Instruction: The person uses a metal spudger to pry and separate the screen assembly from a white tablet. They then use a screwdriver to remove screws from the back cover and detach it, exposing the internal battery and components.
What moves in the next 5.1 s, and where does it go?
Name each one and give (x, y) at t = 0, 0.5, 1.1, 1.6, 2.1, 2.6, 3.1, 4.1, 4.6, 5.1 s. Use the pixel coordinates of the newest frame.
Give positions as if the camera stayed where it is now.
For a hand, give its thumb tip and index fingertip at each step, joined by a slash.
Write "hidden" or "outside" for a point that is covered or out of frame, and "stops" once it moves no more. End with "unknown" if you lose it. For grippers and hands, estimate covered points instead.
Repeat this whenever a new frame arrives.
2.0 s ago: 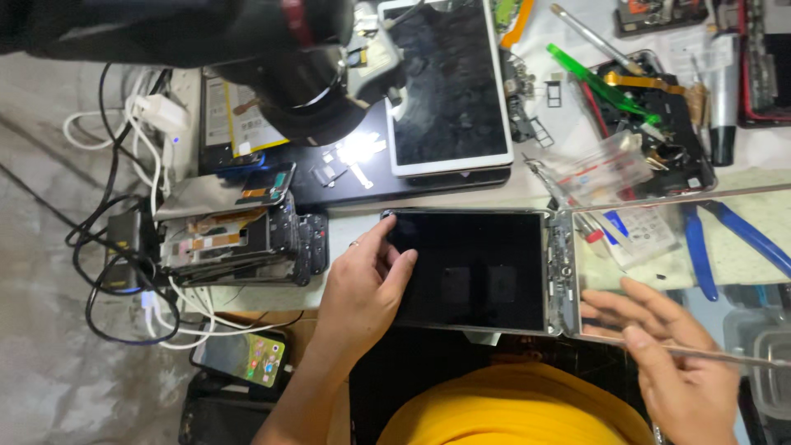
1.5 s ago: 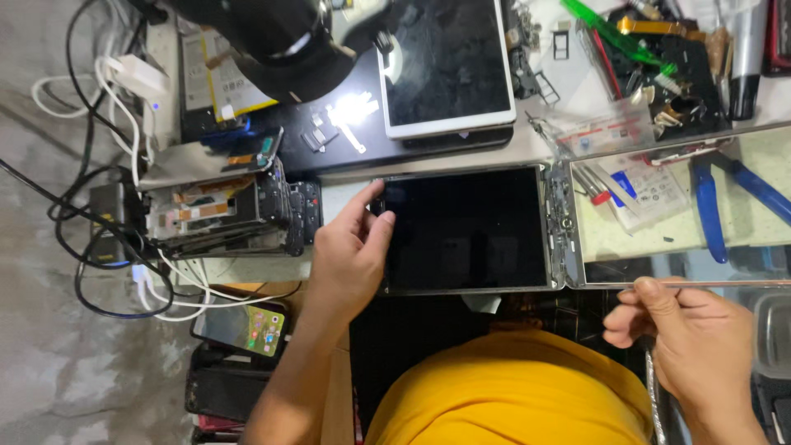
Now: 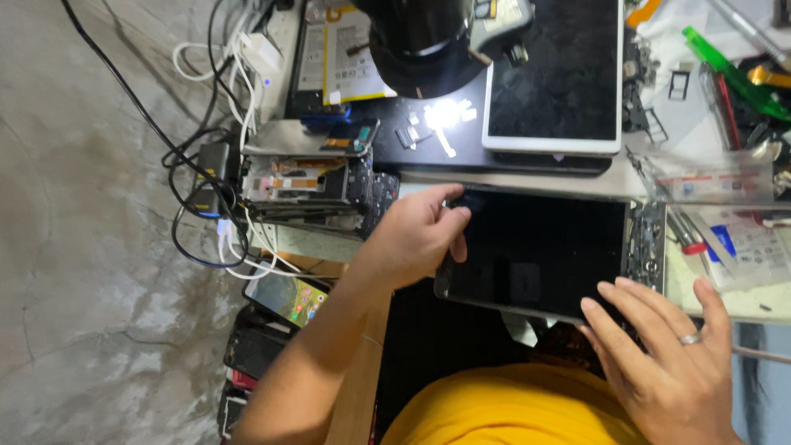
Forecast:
opened tablet with black screen: (541, 253) (541, 248) (539, 252) (532, 245) (535, 263) (536, 267) (537, 267) (538, 264) (546, 267) (563, 269)
clear tablet front glass with frame: (735, 272) (702, 257) (765, 279) outside outside (785, 356) (781, 354) (775, 351) (779, 350) outside
curved metal tweezers: hidden hidden hidden hidden (789, 154) (789, 154) (789, 154) (690, 169) (714, 147) (705, 164)
small clear plastic bag with red stripe: (714, 180) (714, 180) (714, 180) (714, 180) (714, 180) (674, 200) outside outside stops
left hand: (466, 211)/(466, 188) (465, 201)/(467, 191) (445, 293)/(445, 302) (451, 276)/(476, 291) (448, 278)/(470, 292) (447, 276)/(465, 291) (449, 277)/(468, 291) (448, 279)/(464, 295) (456, 280)/(474, 296) (473, 282)/(492, 300)
right hand: (593, 329)/(591, 305) (595, 328)/(592, 302) (593, 326)/(595, 301) (733, 312)/(763, 284) outside (682, 231)/(695, 177) (783, 140)/outside (663, 206)/(685, 191) (674, 189)/(717, 186) (698, 191)/(713, 177)

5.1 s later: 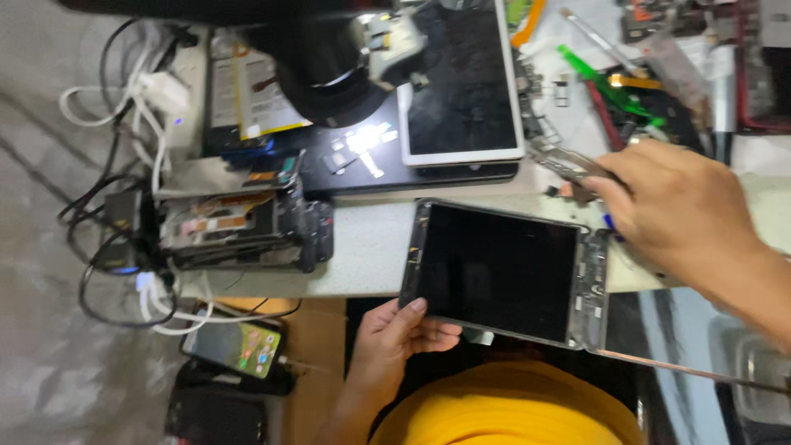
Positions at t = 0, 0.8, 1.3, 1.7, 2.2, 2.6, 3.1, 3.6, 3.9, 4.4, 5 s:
opened tablet with black screen: (497, 272) (497, 279) (496, 280) (496, 285) (501, 292) (500, 286) (498, 279) (499, 284) (499, 288) (502, 273) (503, 265)
clear tablet front glass with frame: (692, 319) (654, 318) (653, 328) (655, 337) (671, 322) (661, 335) (650, 329) (654, 329) (659, 324) (689, 292) (685, 287)
curved metal tweezers: (581, 167) (400, 205) (382, 217) (376, 221) (389, 240) (385, 237) (398, 219) (388, 226) (397, 233) hidden hidden
left hand: (418, 299)/(438, 313) (397, 299)/(435, 320) (400, 306)/(440, 325) (402, 308)/(440, 327) (406, 308)/(444, 325) (406, 309)/(434, 329) (406, 307)/(435, 331) (407, 309)/(441, 329) (407, 308)/(440, 327) (405, 307)/(439, 321) (409, 299)/(441, 315)
right hand: (591, 187)/(601, 173) (481, 192)/(441, 185) (441, 219)/(434, 202) (430, 218)/(436, 211) (435, 224)/(439, 219) (429, 225)/(433, 210) (438, 219)/(434, 202) (431, 218)/(439, 209) (431, 219)/(441, 214) (558, 98)/(564, 83) (662, 66)/(647, 46)

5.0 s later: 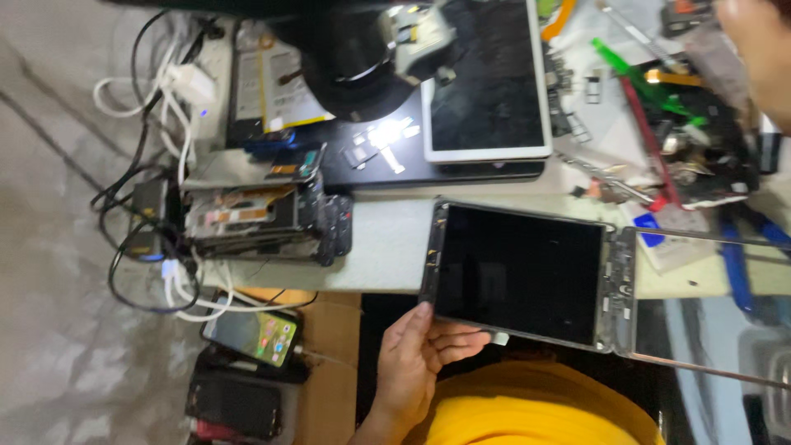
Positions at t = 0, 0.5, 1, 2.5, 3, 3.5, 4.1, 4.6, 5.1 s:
opened tablet with black screen: (519, 274) (515, 283) (513, 286) (519, 294) (529, 305) (508, 295) (498, 289) (495, 287) (507, 270)
clear tablet front glass with frame: (711, 309) (673, 327) (669, 334) (671, 337) (672, 359) (675, 354) (628, 379) (618, 381) (620, 381)
curved metal tweezers: hidden (480, 197) (463, 199) hidden hidden (444, 192) (463, 270) (436, 293) (433, 305)
left hand: (421, 304)/(454, 322) (422, 307)/(454, 318) (421, 308)/(452, 324) (421, 313)/(454, 320) (422, 316)/(447, 329) (409, 308)/(439, 315) (394, 299)/(432, 303) stops
right hand: (698, 79)/(683, 58) (517, 210)/(476, 195) (493, 207)/(463, 192) (475, 202)/(472, 195) (455, 212)/(468, 205) (503, 199)/(474, 175) (515, 274)/(482, 253) (496, 302)/(445, 281) (501, 331)/(448, 298)

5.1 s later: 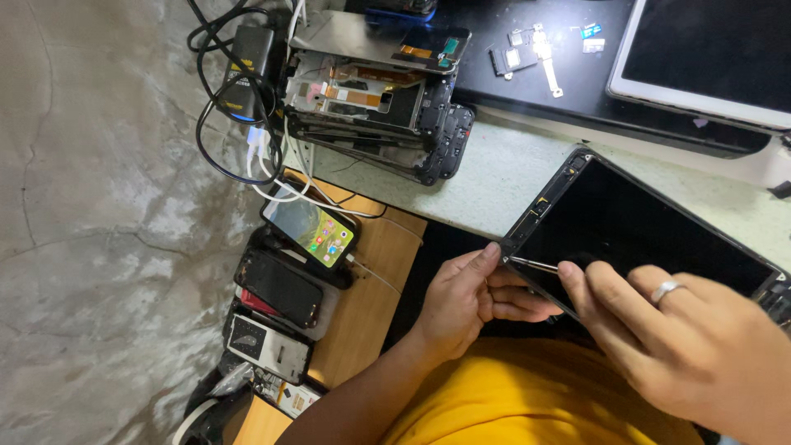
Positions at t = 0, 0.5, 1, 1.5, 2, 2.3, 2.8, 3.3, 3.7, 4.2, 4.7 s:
opened tablet with black screen: (643, 253) (650, 263) (624, 227) (638, 284) (639, 278) (629, 305) (651, 252) (638, 282) (643, 278) (644, 276) (626, 274)
clear tablet front glass with frame: (755, 425) (759, 426) (762, 427) (769, 400) (769, 401) (768, 410) (767, 407) (766, 403) (768, 402) (774, 394) outside
curved metal tweezers: (541, 266) (536, 281) (549, 259) (538, 231) (529, 223) (519, 237) (539, 267) (536, 232) (530, 228) (526, 227) (510, 230)
left hand: (485, 243)/(533, 263) (491, 244)/(530, 270) (491, 243)/(538, 266) (492, 241)/(532, 270) (491, 241)/(532, 271) (493, 242)/(538, 266) (492, 243)/(537, 263) (492, 244)/(535, 266) (491, 244)/(531, 266) (491, 243)/(532, 264) (498, 261)/(520, 263)
right hand: (617, 320)/(568, 264) (607, 356)/(573, 301) (596, 291)/(559, 260) (600, 219)/(552, 221) (569, 208)/(542, 210) (572, 237)/(547, 215) (604, 329)/(565, 268) (594, 234)/(544, 218) (568, 227)/(540, 222) (549, 221)/(532, 218) (558, 218)/(531, 220)

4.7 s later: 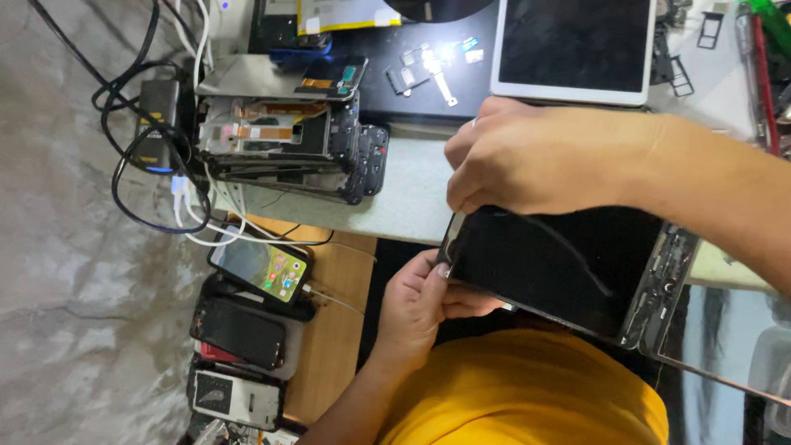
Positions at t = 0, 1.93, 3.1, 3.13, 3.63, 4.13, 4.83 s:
opened tablet with black screen: (559, 253) (531, 230) (527, 224) (527, 225) (552, 228) (584, 229) (549, 231)
clear tablet front glass with frame: (732, 328) (765, 299) (764, 303) (763, 304) (708, 298) (784, 315) (788, 314)
curved metal tweezers: (455, 230) (757, 61) stops
left hand: (443, 263)/(465, 260) (431, 259)/(427, 241) (427, 253)/(437, 240) (427, 254)/(437, 240) (440, 262)/(461, 252) (485, 277)/(499, 267) (467, 185)/(484, 174)
right hand: (480, 215)/(459, 220) outside outside outside outside (633, 352)/(716, 239) (626, 345)/(696, 235)

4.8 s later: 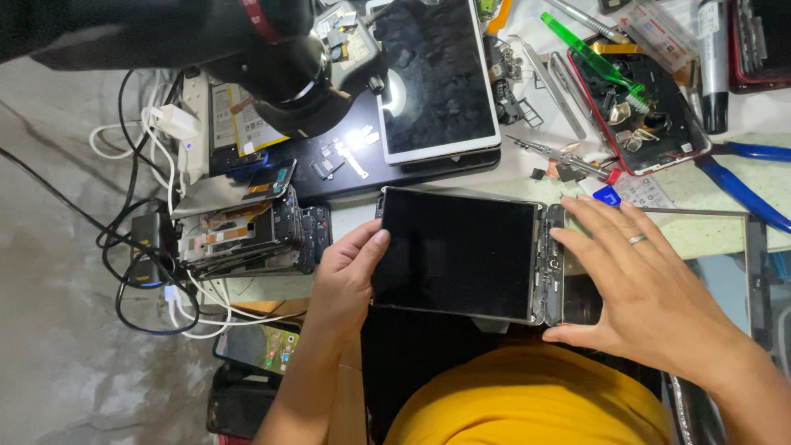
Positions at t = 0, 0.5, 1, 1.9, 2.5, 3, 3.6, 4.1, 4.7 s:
clear tablet front glass with frame: (661, 274) (663, 274) (650, 272) (654, 266) (640, 254) stops
metal screwdriver with red cap: (566, 158) (566, 158) (566, 158) (566, 158) (566, 158) (584, 146) (607, 310) (601, 315) (555, 314)
left hand: (385, 235)/(400, 222) (381, 235)/(398, 224) (386, 223)/(395, 209) (378, 228)/(392, 216) (439, 310)/(384, 234) (437, 310)/(378, 243) (447, 305)/(380, 239) (449, 305)/(378, 240) (449, 307)/(373, 236)
right hand: (550, 337)/(562, 229) (550, 335)/(563, 227) (543, 330)/(552, 226) (545, 324)/(555, 223) (653, 197)/(658, 182) (605, 164)/(612, 145) (580, 313)/(596, 271) (581, 324)/(584, 284) (596, 347)/(543, 304)

